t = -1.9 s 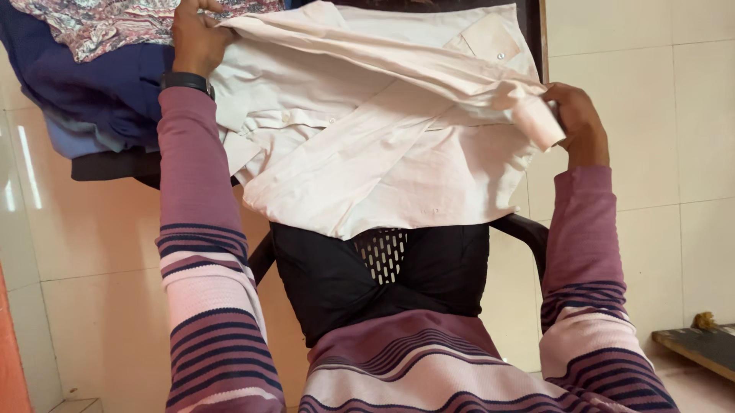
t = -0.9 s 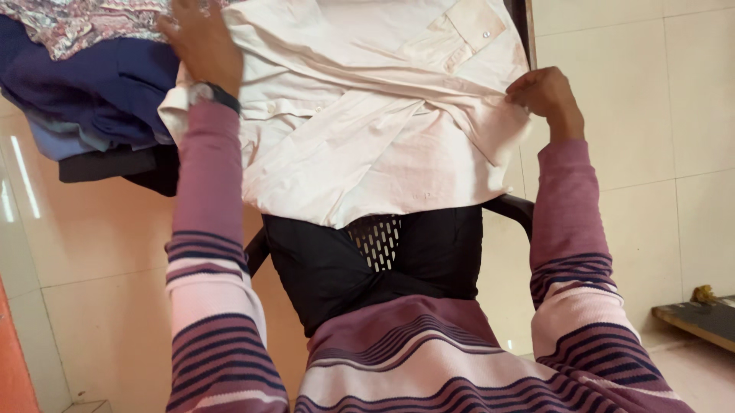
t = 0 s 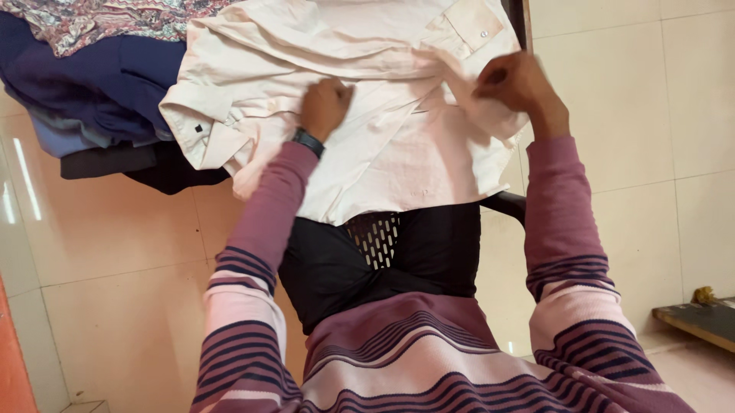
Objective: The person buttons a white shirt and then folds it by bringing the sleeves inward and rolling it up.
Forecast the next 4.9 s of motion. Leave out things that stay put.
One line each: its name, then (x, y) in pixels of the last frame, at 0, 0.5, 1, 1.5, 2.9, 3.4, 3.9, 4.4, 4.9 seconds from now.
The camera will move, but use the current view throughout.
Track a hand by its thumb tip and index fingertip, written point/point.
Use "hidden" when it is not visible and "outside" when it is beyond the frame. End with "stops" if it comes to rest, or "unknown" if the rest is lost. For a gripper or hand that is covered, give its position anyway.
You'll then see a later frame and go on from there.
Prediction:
left hand: (352, 85)/(343, 89) (355, 72)/(357, 79) (335, 78)/(345, 79) (434, 97)/(440, 106) (358, 80)/(364, 85) (327, 80)/(336, 92) (278, 64)/(286, 73) (230, 11)/(238, 25) outside/(192, 8)
right hand: (479, 92)/(482, 85) (445, 103)/(458, 104) (476, 72)/(471, 82) (460, 80)/(453, 85) (437, 56)/(443, 54) (439, 38)/(445, 40) (410, 32)/(416, 33) (308, 13)/(325, 17) (351, 23)/(354, 22)

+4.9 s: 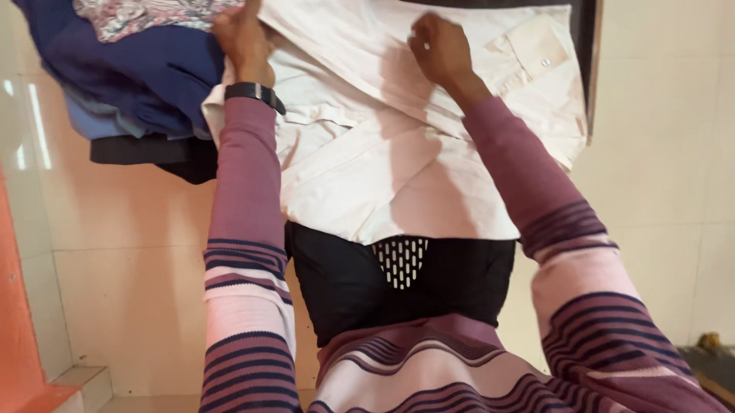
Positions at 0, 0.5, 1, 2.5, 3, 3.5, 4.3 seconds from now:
white long-sleeved shirt: (396, 120) (403, 122) (392, 124) (398, 99) (400, 96) (393, 91) (394, 122)
left hand: outside/(245, 3) (358, 62)/(337, 21) (390, 189)/(403, 138) (324, 94)/(297, 75) (302, 95)/(289, 88) unknown
right hand: (412, 40)/(415, 38) (495, 151)/(507, 128) (531, 149)/(538, 144) (593, 84)/(596, 84) (572, 104)/(575, 100) (554, 47)/(559, 18) (573, 143)/(560, 136)

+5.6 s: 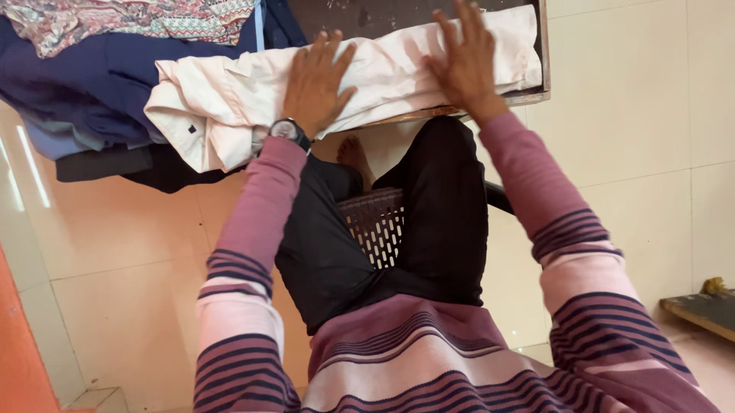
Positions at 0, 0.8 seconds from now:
white long-sleeved shirt: (342, 83) (330, 96)
left hand: (349, 88)/(345, 46) (185, 91)/(154, 62)
right hand: (432, 58)/(444, 17) (445, 54)/(480, 12)

